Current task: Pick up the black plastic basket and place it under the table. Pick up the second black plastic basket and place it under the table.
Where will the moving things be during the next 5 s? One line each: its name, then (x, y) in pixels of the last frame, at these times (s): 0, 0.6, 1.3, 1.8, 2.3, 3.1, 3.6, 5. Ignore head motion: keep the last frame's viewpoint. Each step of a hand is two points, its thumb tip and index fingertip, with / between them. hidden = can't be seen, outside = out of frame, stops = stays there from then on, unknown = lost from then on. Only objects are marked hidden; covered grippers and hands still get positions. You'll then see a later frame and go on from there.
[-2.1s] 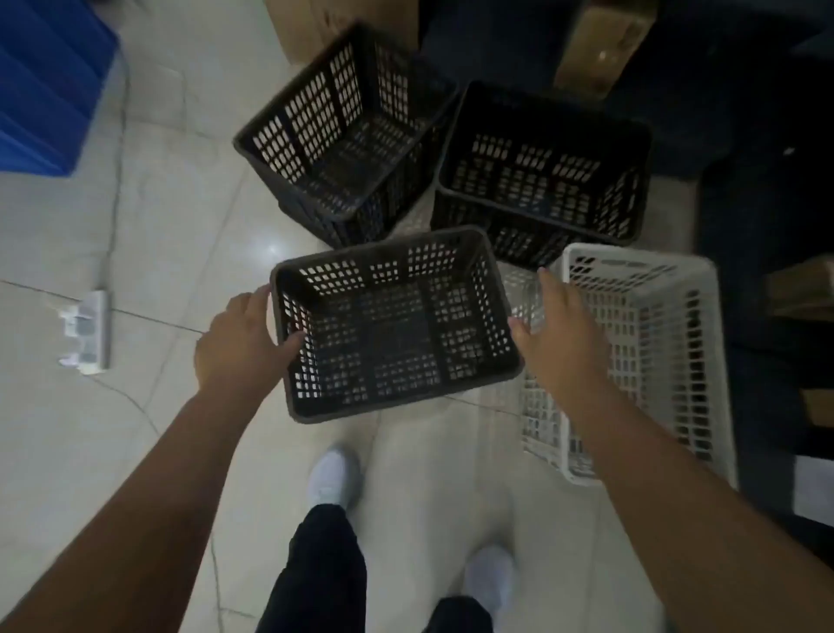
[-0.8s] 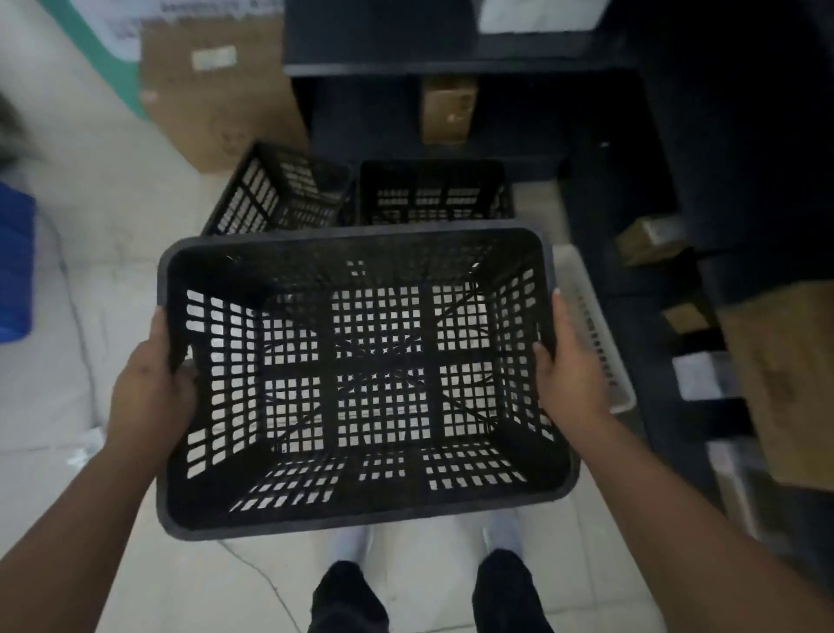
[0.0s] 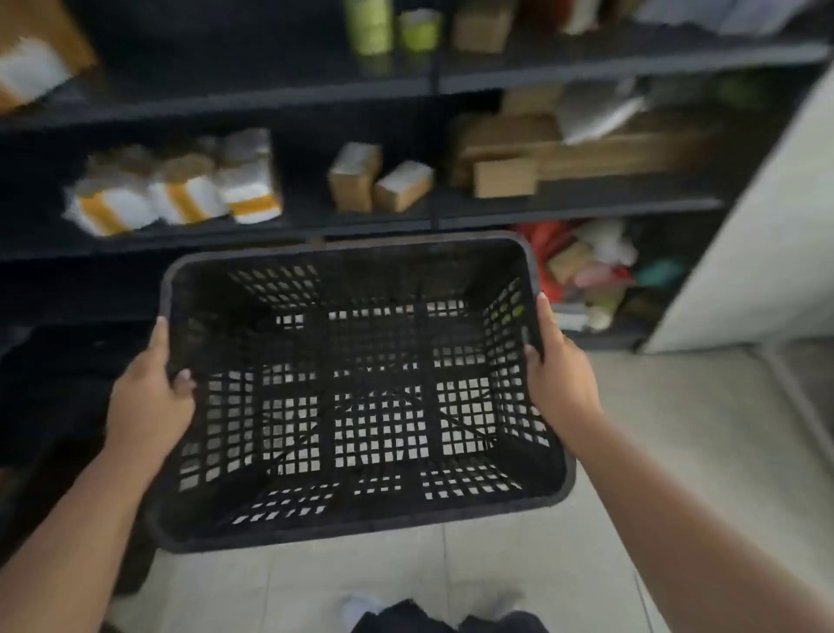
black plastic basket: (361, 392) outside outside outside outside stops
left hand: (189, 375)/(157, 316) (764, 288)/(797, 247) outside (811, 405)/(833, 393) (799, 410)/(813, 391) (779, 278)/(736, 246) (392, 363)/(335, 356) outside
right hand: (532, 346)/(546, 290) outside outside outside outside outside (525, 267)/(516, 226) outside

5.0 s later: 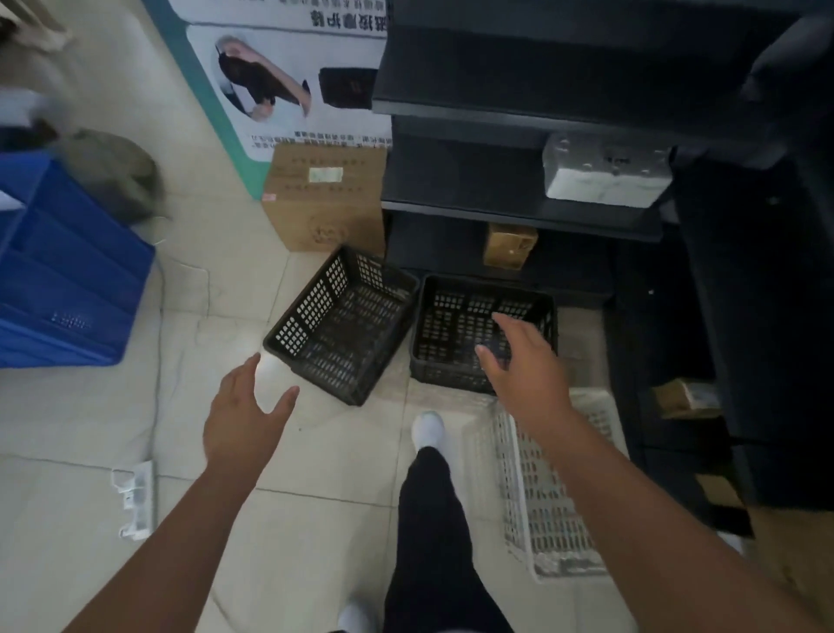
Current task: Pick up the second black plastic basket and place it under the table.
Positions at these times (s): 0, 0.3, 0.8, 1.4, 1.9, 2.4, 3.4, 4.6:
black plastic basket: (343, 324) (343, 324) (343, 324) (312, 310) (362, 263) (619, 588) hidden hidden
left hand: (293, 386)/(252, 357) (320, 333)/(287, 324) (311, 367)/(294, 373) (238, 326)/(233, 322) (245, 214)/(245, 199) (545, 381)/(594, 325) unknown
right hand: (483, 345)/(498, 313) (430, 268)/(437, 251) (386, 271)/(388, 255) (382, 263)/(384, 245) (477, 267)/(504, 245) outside unknown

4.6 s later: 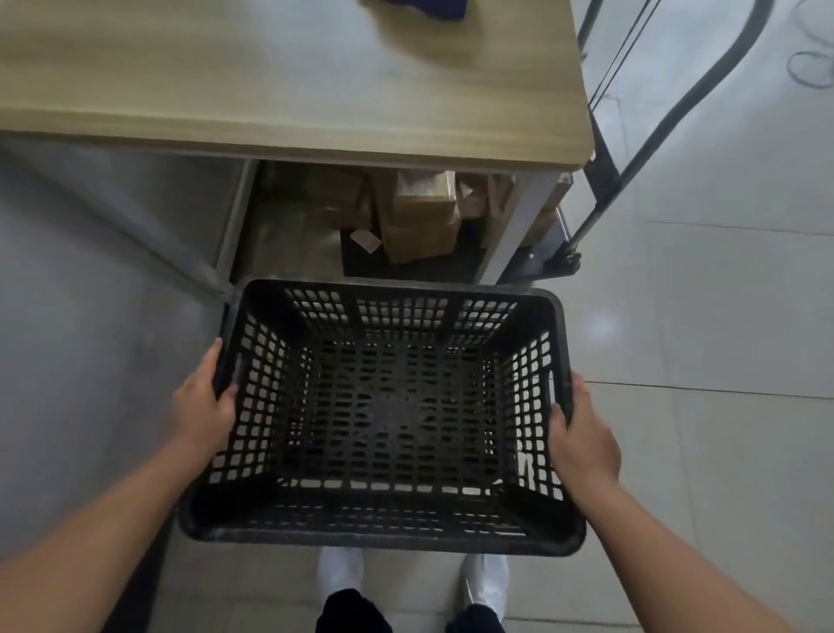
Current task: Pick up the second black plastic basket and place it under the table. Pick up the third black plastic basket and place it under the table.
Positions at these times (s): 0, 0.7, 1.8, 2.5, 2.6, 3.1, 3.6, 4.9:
black plastic basket: (388, 415) (389, 397) (381, 398) (376, 414) stops
left hand: (230, 392)/(216, 346) (248, 372)/(230, 329) (245, 378)/(222, 334) outside outside unknown
right hand: (559, 406)/(574, 372) (547, 391)/(559, 359) (527, 388)/(548, 356) (439, 537)/(450, 426) outside/(388, 508) unknown

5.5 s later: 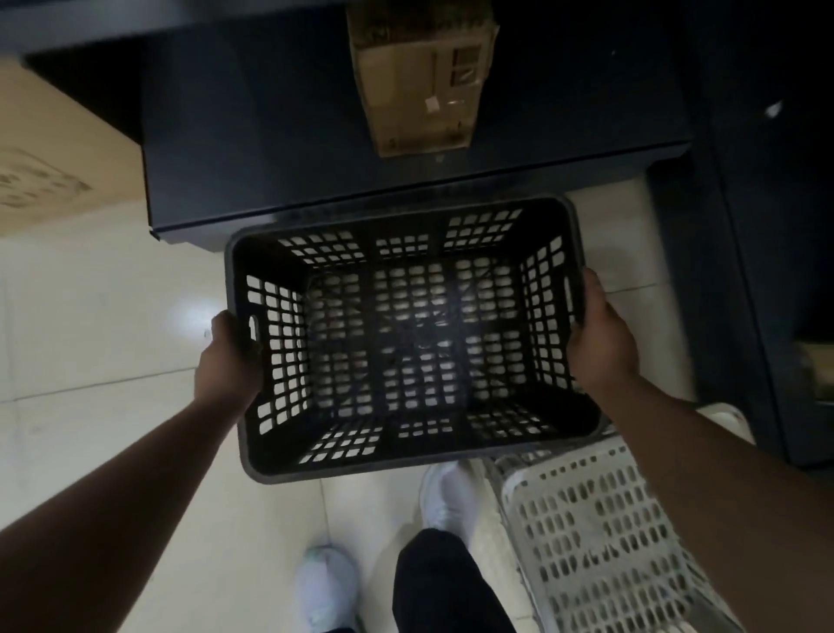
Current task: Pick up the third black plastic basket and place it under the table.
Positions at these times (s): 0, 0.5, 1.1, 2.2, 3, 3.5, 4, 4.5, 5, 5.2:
black plastic basket: (413, 337) (398, 377) hidden hidden hidden hidden hidden hidden hidden hidden
left hand: (250, 341)/(241, 330) outside unknown
right hand: (575, 327)/(592, 266) outside unknown

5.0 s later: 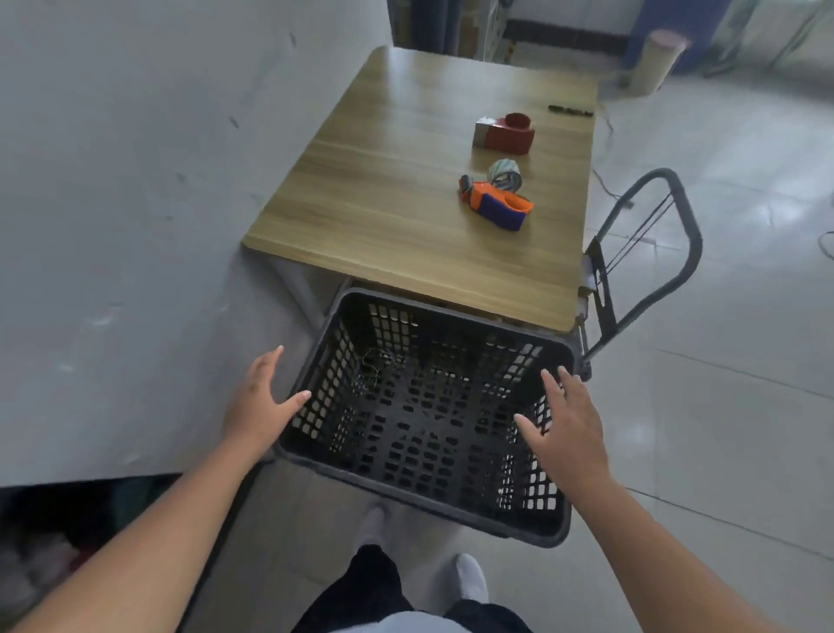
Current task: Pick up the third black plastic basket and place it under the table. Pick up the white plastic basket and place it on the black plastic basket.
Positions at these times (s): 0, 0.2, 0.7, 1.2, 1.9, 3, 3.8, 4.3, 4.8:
left hand: (309, 394)/(279, 348) (249, 491)/(201, 457) outside unknown
right hand: (517, 413)/(548, 371) (474, 435)/(493, 376) outside unknown

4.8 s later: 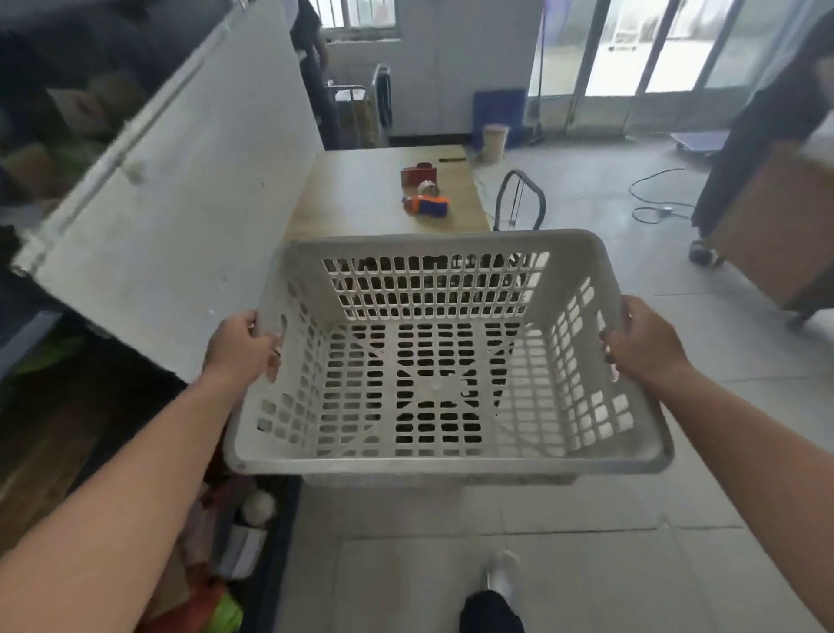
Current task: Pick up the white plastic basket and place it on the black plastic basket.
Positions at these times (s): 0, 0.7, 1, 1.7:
white plastic basket: (443, 359) (436, 216) (430, 221) (432, 226)
left hand: (276, 337)/(278, 334) (336, 197)/(337, 195) (335, 199)/(337, 197) (339, 205)/(335, 201)
right hand: (609, 333)/(608, 322) (530, 182)/(528, 180) (519, 190)/(514, 187) (520, 191)/(522, 182)

